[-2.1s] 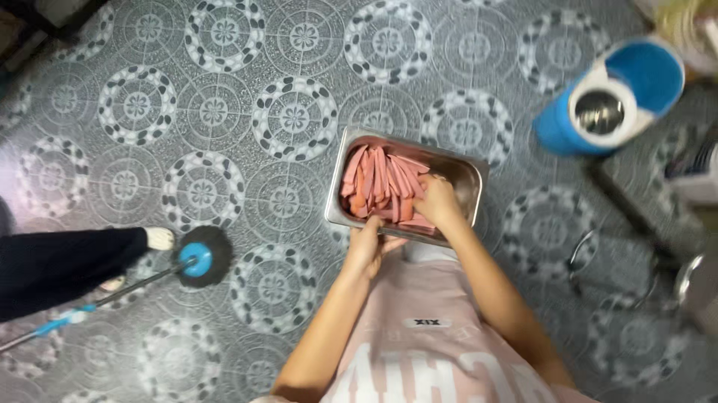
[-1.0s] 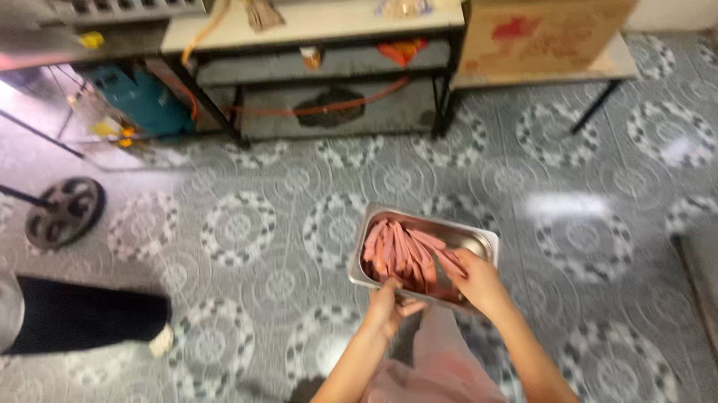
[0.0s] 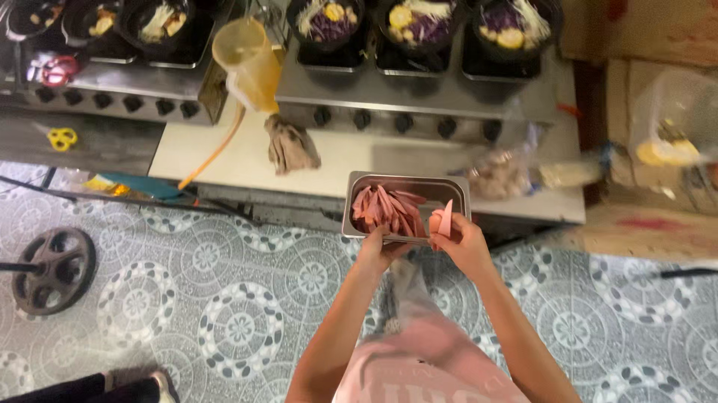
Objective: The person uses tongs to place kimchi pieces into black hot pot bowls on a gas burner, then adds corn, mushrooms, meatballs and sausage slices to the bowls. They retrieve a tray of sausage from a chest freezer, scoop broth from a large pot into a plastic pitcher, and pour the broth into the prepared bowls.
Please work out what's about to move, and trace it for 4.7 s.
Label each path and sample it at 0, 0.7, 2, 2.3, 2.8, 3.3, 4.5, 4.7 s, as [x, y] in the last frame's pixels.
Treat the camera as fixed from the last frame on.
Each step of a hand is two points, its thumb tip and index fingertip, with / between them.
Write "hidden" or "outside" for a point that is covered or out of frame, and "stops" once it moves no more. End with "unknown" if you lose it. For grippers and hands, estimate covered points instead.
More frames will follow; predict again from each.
steel tray of sausage slices: [406, 208] [381, 163] stops
pink sausage slices: [440, 222] [380, 92] [317, 26] [345, 40] [335, 38] stops
pink sausage slices: [448, 216] [392, 88] [356, 18] [377, 38] [438, 148] [455, 198] [428, 188] [442, 193]
left hand: [388, 222]/[394, 221] [360, 139]/[368, 139] [319, 27]/[330, 21] [357, 54]/[351, 30] [332, 108]/[335, 103] [412, 196]/[415, 193] [418, 180]/[421, 184] [413, 188]/[415, 182]
right hand: [433, 232]/[435, 215] [387, 114]/[380, 102] [363, 37]/[365, 22] [380, 55]/[384, 43] [429, 163]/[431, 160] [449, 206]/[446, 202] [423, 197]/[425, 191] [435, 202]/[437, 197]

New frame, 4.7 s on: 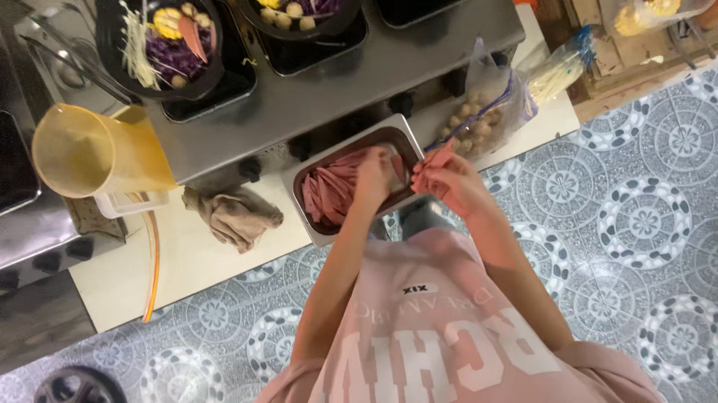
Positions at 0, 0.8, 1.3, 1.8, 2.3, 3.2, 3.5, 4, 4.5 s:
pink sausage slices: [433, 160] [448, 98] outside outside stops
clear zip bag of meatballs: [482, 119] [482, 119] [482, 119] [481, 104] [478, 126] [477, 144] [474, 149] [471, 149] [465, 149]
left hand: [389, 158]/[387, 149] [425, 104]/[421, 99] [457, 41]/[448, 39] [504, 113]/[469, 109] [465, 136]/[458, 143] [476, 135]/[467, 144] [474, 130]/[469, 138] [468, 130]/[461, 137] [453, 123]/[445, 129]
right hand: [429, 172]/[428, 166] [435, 115]/[427, 106] outside [511, 34]/[498, 41] [505, 127]/[493, 119] [474, 136]/[460, 126] [456, 147]/[450, 134] [442, 150]/[436, 137] [461, 137]/[445, 130]

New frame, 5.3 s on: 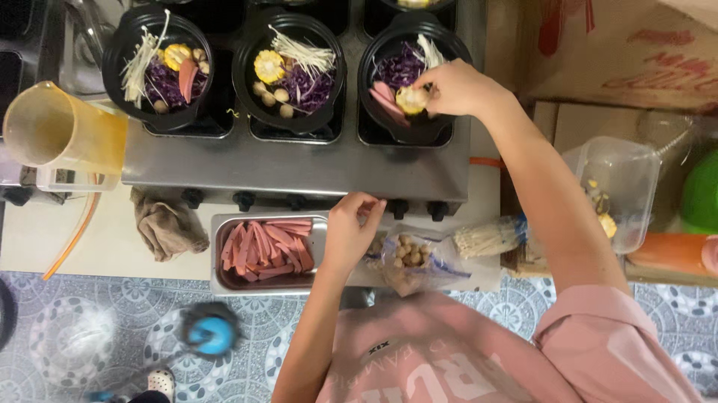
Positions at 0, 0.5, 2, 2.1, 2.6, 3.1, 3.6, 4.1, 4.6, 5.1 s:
clear zip bag of meatballs: [412, 257] [412, 257] [412, 257] [412, 257] [412, 257] [418, 284] [412, 282] [409, 280] [326, 281] [326, 281]
small pale meatball: hidden hidden hidden hidden hidden hidden hidden hidden [258, 176] [175, 96]
left hand: [382, 203]/[376, 205] [399, 194]/[392, 197] [236, 172]/[238, 177] [227, 173]/[229, 176] [261, 205]/[264, 202] [386, 304]/[404, 282] [382, 299]/[389, 289] [380, 286]/[384, 276] [255, 223]/[253, 208] [109, 206]/[69, 199]
right hand: [432, 110]/[416, 90] [413, 67]/[425, 83] [231, 92]/[228, 83] [215, 77]/[206, 61] [286, 158]/[280, 129] [424, 279]/[430, 279] [392, 276]/[393, 247] [406, 266]/[406, 270] [250, 185]/[242, 169] [178, 107]/[167, 90]

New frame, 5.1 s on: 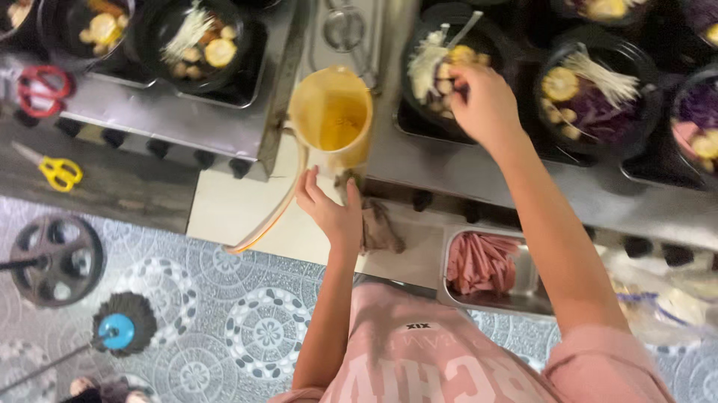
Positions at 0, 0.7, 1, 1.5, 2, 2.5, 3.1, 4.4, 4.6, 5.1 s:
translucent plastic pitcher: [332, 118] [271, 188] [238, 305] outside outside outside outside outside outside outside
left hand: [352, 185]/[323, 173] [322, 238]/[304, 237] [317, 320]/[294, 323] outside outside outside outside outside outside outside
right hand: [454, 96]/[452, 78] [356, 228]/[341, 219] [303, 310]/[294, 317] outside outside outside outside outside outside outside

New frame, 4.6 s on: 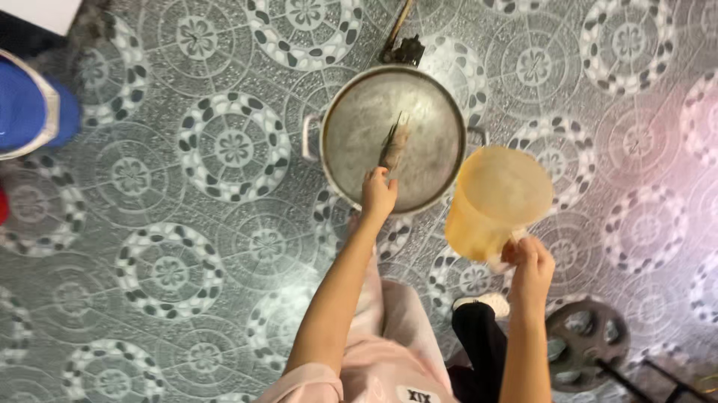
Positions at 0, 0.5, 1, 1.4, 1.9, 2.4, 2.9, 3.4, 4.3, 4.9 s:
translucent plastic pitcher: [497, 201] [507, 169] [419, 130] [387, 132] [412, 155] [360, 167] [402, 141] [392, 114] [371, 165] [342, 114]
large round metal pot lid: [394, 140] [386, 144] [261, 125] [195, 130] [209, 134] [212, 133] [210, 130] [207, 130] [199, 140] [207, 152]
left hand: [396, 172]/[386, 162] [393, 156]/[382, 146] [291, 151]/[276, 144] [248, 148]/[229, 145] [242, 155]/[227, 158] [242, 160]/[223, 163] [244, 159]/[227, 158] [238, 159]/[221, 159] [223, 167]/[203, 169] [223, 176]/[201, 177]
right hand: [525, 236]/[511, 248] [546, 208]/[530, 211] [427, 121]/[433, 139] [357, 156]/[372, 153] [376, 169]/[391, 170] [357, 133]/[367, 147] [359, 152]/[370, 150] [365, 150]/[377, 143] [358, 134]/[366, 136] [355, 92]/[361, 103]

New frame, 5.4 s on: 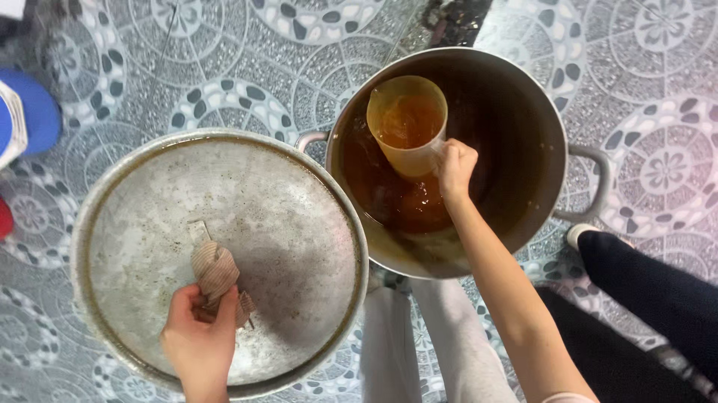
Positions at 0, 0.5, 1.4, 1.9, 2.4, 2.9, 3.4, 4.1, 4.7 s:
translucent plastic pitcher: [407, 123] [445, 148] [453, 231] [510, 317] [504, 338] [500, 335] outside outside outside
large round metal pot lid: [220, 263] [210, 243] [240, 231] [380, 159] [422, 156] [421, 169] [421, 169] [421, 169] hidden
left hand: [231, 289]/[207, 290] [218, 264]/[193, 258] [247, 231]/[223, 223] [376, 160]/[363, 150] [411, 160]/[399, 144] [421, 163]/[413, 136] [333, 388]/[344, 364] outside outside
right hand: [449, 146]/[445, 160] [495, 196]/[483, 214] [490, 293]/[476, 304] outside outside outside outside outside outside

